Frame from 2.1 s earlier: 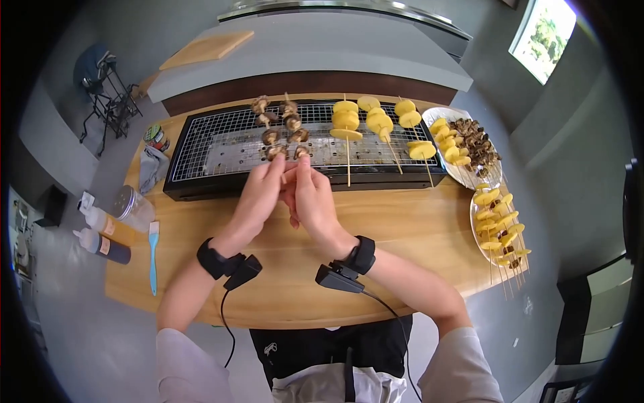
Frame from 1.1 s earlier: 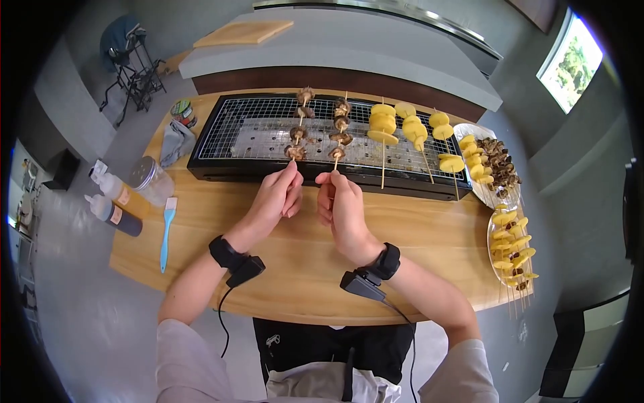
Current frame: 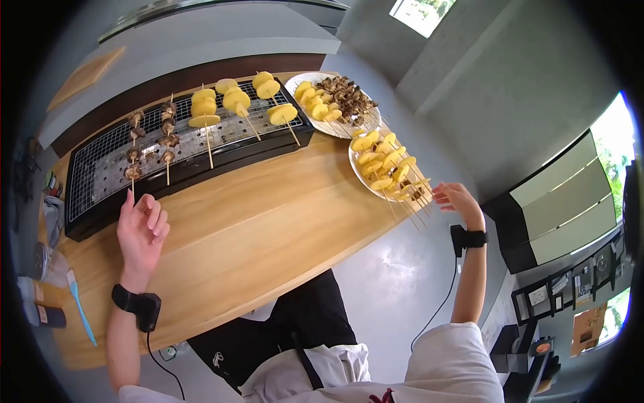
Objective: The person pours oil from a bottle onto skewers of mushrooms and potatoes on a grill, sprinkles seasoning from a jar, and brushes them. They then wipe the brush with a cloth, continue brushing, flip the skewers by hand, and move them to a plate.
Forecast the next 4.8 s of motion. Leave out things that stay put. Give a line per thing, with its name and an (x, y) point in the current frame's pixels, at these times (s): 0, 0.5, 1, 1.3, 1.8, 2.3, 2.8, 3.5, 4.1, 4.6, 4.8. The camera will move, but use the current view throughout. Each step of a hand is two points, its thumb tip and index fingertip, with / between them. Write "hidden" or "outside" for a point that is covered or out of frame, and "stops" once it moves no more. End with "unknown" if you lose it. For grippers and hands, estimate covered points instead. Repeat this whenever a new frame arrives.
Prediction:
mushroom skewer: hidden hidden hidden (406, 180) (406, 180) (405, 180) (427, 140) (96, 140) (84, 174) stops
potato slice skewer: (397, 156) (406, 161) (408, 158) (415, 138) (383, 157) stops
right hand: (442, 181)/(437, 191) (432, 201)/(425, 205) (435, 190)/(429, 194) (444, 180)/(437, 181) (419, 197)/(422, 198) (426, 203)/(424, 209) (450, 182)/(449, 180) (117, 191)/(111, 198) (79, 220)/(80, 226) (160, 205)/(161, 227) (169, 174)/(159, 198)

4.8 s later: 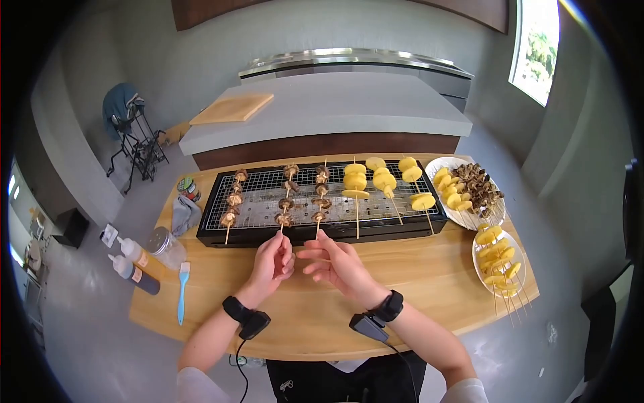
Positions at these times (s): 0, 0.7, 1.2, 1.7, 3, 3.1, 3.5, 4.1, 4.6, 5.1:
mushroom skewer: (287, 196) (273, 197) stops
mushroom skewer: (321, 195) (300, 198) (302, 197) (315, 196) stops
left hand: (276, 230)/(284, 249) (263, 229)/(268, 249) (262, 231)/(266, 249) (262, 229)/(271, 250) (361, 229)/(368, 243) (359, 227)/(367, 239) (358, 225)/(371, 237) (362, 227)/(374, 229) stops
right hand: (321, 234)/(305, 248) (303, 236)/(295, 247) (306, 235)/(296, 246) (310, 238)/(298, 247) (423, 215)/(415, 223) (422, 215)/(413, 222) (422, 215)/(414, 219) (420, 216)/(415, 217) (425, 213)/(414, 217) (427, 213)/(419, 215)

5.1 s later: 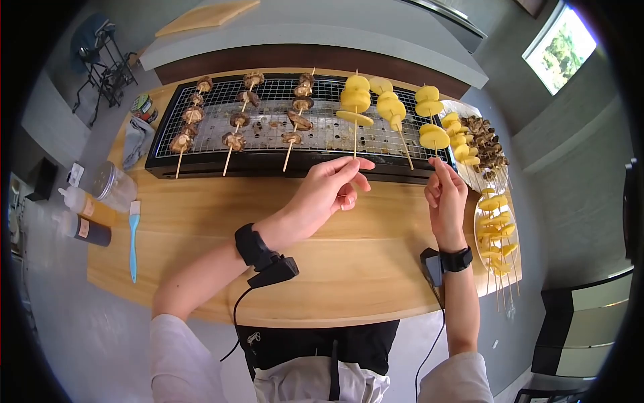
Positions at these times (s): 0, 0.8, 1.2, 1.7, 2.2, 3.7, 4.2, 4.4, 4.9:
mushroom skewer: (299, 113) (299, 113) (299, 113) (299, 113) (299, 113) (283, 115) (296, 116) stops
left hand: (357, 163)/(371, 170) (361, 171)/(370, 178) (361, 169)/(371, 177) (360, 166)/(370, 175) (354, 161)/(365, 180) (285, 163)/(284, 185) (281, 162)/(279, 186) stops

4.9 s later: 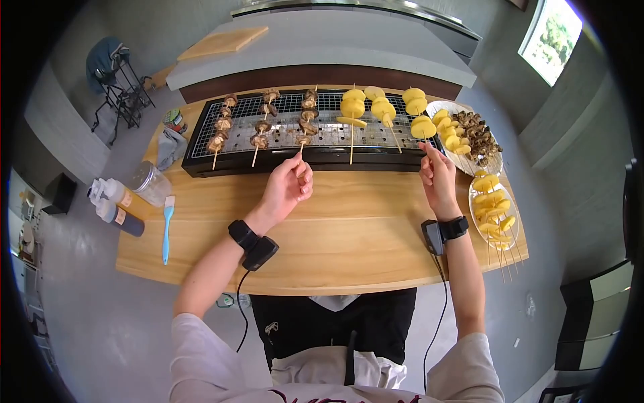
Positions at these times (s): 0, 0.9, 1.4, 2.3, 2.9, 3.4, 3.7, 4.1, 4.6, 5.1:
dark sauce squeeze bottle: (120, 217) (120, 217) (120, 217) (120, 217) (120, 217) (121, 219) (133, 217) (138, 200) stops
yellow oil squeeze bottle: (125, 196) (125, 196) (125, 196) (125, 196) (125, 196) (125, 196) (125, 196) (125, 196) (121, 198) (86, 223)
left hand: (298, 153)/(295, 174) (298, 155)/(296, 174) (295, 153)/(297, 172) (224, 148)/(252, 174) (111, 227)/(113, 228) (128, 218)/(119, 216) (142, 221)/(133, 215) (151, 213)/(141, 212) (138, 209)/(127, 196) (96, 236)/(88, 225)
right hand: (431, 145)/(419, 146) (432, 144)/(418, 142) (429, 145)/(417, 147) (381, 143)/(373, 179) (288, 243)/(327, 250) (290, 234)/(328, 242) (289, 235)/(326, 243) (289, 237)/(324, 245) (288, 239)/(318, 248) (286, 240)/(312, 251)

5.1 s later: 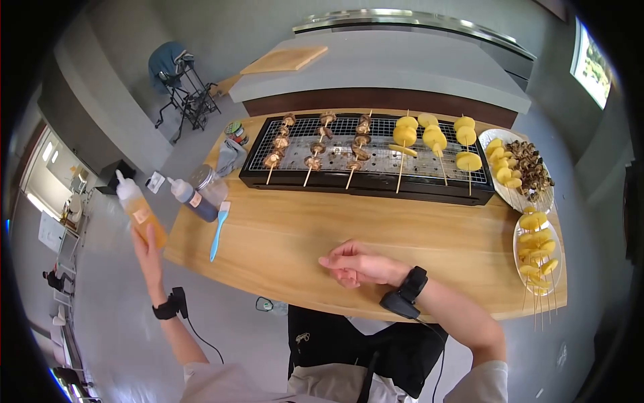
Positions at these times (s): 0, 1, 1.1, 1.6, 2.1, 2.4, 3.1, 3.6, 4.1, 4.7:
yellow oil squeeze bottle: (141, 213) (235, 139) (235, 135) (239, 155) (241, 139) (288, 116) (267, 116) (282, 101) (260, 123) (274, 105)
left hand: (148, 225)/(142, 214) (215, 157)/(223, 127) (214, 151)/(221, 121) (223, 175)/(224, 147) (227, 154)/(231, 125) (279, 129)/(272, 107) (263, 120)/(256, 103) (287, 107)/(273, 95) (252, 129)/(249, 111) (265, 102)/(258, 91)
right hand: (323, 259)/(346, 272) (323, 267)/(334, 281) (323, 266)/(333, 280) (321, 264)/(329, 280) (320, 261)/(329, 278) (321, 262)/(330, 279) (317, 256)/(329, 276) (320, 253)/(330, 273) (320, 248)/(344, 267) (350, 224)/(345, 238)

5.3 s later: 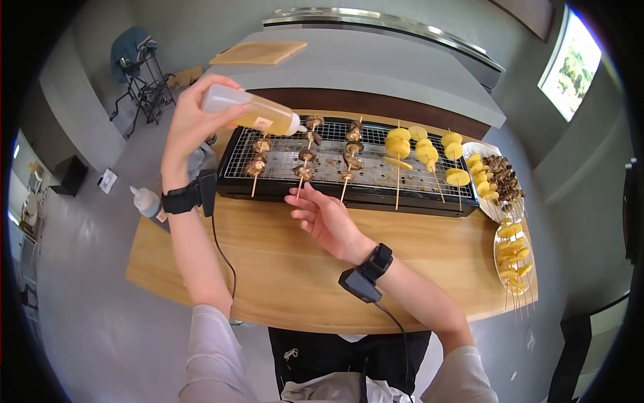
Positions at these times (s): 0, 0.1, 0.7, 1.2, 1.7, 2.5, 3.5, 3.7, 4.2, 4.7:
mushroom skewer: (351, 154) (351, 154) (351, 154) (352, 154) (354, 158) (368, 158) (376, 163) (376, 163) (376, 163) hidden
yellow oil squeeze bottle: (253, 111) (254, 104) (275, 115) (326, 101) (332, 128) (346, 127) (381, 162) (388, 151) (396, 156) (402, 121)
left hand: (247, 106)/(239, 89) (255, 102)/(244, 86) (273, 112)/(263, 92) (327, 100)/(311, 81) (324, 131)/(317, 105) (341, 128)/(329, 103) (371, 167)/(359, 140) (380, 154)/(372, 127) (390, 155)/(379, 131) (400, 121)/(388, 100)
right hand: (308, 186)/(293, 193) (303, 189)/(290, 193) (309, 194)/(296, 207) (345, 193)/(330, 202) (342, 196)/(325, 207) (347, 189)/(328, 198) (408, 203)/(394, 217) (407, 206)/(393, 216) (410, 214)/(401, 222) (405, 213)/(396, 226)

